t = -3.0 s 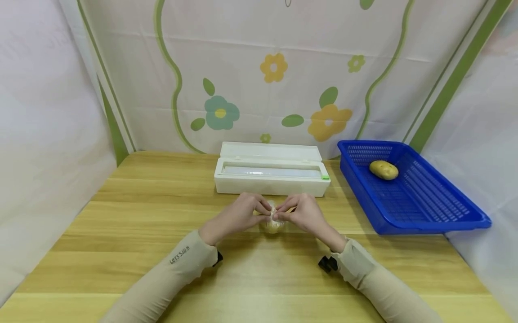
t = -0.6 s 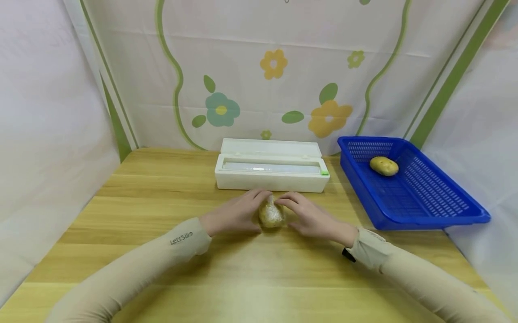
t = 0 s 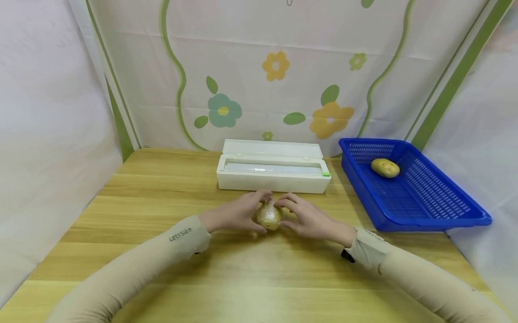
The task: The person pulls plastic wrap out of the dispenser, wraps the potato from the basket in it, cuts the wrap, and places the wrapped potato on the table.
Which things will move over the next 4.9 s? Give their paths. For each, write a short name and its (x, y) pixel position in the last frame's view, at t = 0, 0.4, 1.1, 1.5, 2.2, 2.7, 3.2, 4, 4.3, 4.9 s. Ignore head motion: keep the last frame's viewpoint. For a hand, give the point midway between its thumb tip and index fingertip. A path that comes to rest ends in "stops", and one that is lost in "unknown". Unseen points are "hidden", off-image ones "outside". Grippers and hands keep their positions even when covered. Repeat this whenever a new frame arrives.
potato in plastic wrap: (270, 217) (269, 221) (265, 225) (265, 223) (264, 220) (262, 219) (263, 217) (264, 218) (264, 218) (256, 217)
left hand: (270, 215) (270, 215) (265, 212) (268, 214) (263, 221) (260, 220) (262, 220) (265, 218) (266, 218) (257, 216)

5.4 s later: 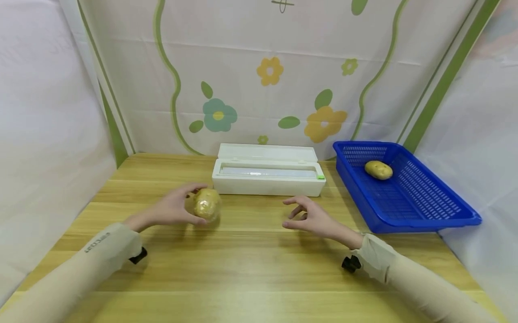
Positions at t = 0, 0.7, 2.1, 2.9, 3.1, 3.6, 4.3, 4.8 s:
potato in plastic wrap: (206, 205) (154, 192) stops
left hand: (205, 205) (151, 191) (178, 174) (227, 174) (228, 175) (228, 173) (226, 172) (226, 164)
right hand: (284, 215) (289, 214) (307, 188) (312, 175) (313, 177) (314, 176) (314, 172) (314, 165)

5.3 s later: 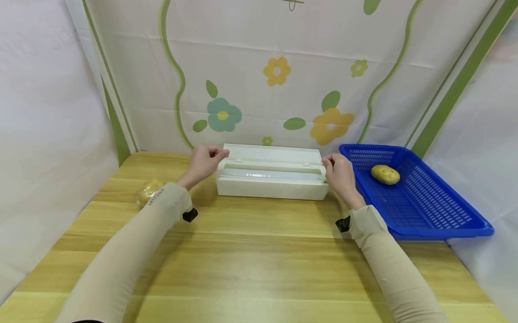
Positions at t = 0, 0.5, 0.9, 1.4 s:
clear plastic wrap sheet: (274, 164) (275, 159) (276, 155) (276, 149)
left hand: (227, 155) (224, 142) (223, 133) (221, 121)
right hand: (325, 160) (332, 149) (337, 140) (341, 130)

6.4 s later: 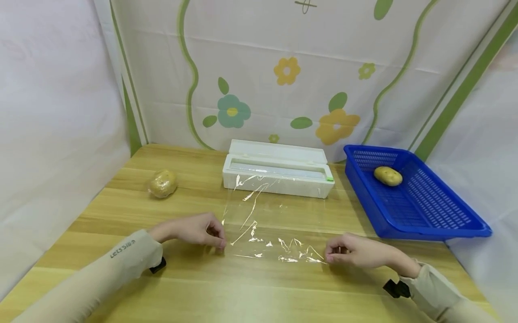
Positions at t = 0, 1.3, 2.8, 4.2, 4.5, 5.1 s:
right hand: (331, 264) (326, 269) (338, 230) (395, 158) (398, 163) (396, 173)

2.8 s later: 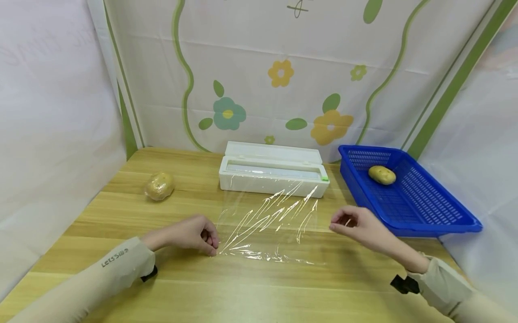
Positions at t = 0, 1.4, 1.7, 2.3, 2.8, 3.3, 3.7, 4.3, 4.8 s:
right hand: (333, 228) (388, 156) (391, 162) (389, 172) (386, 175) (385, 175) (383, 175) (386, 172) (392, 168)

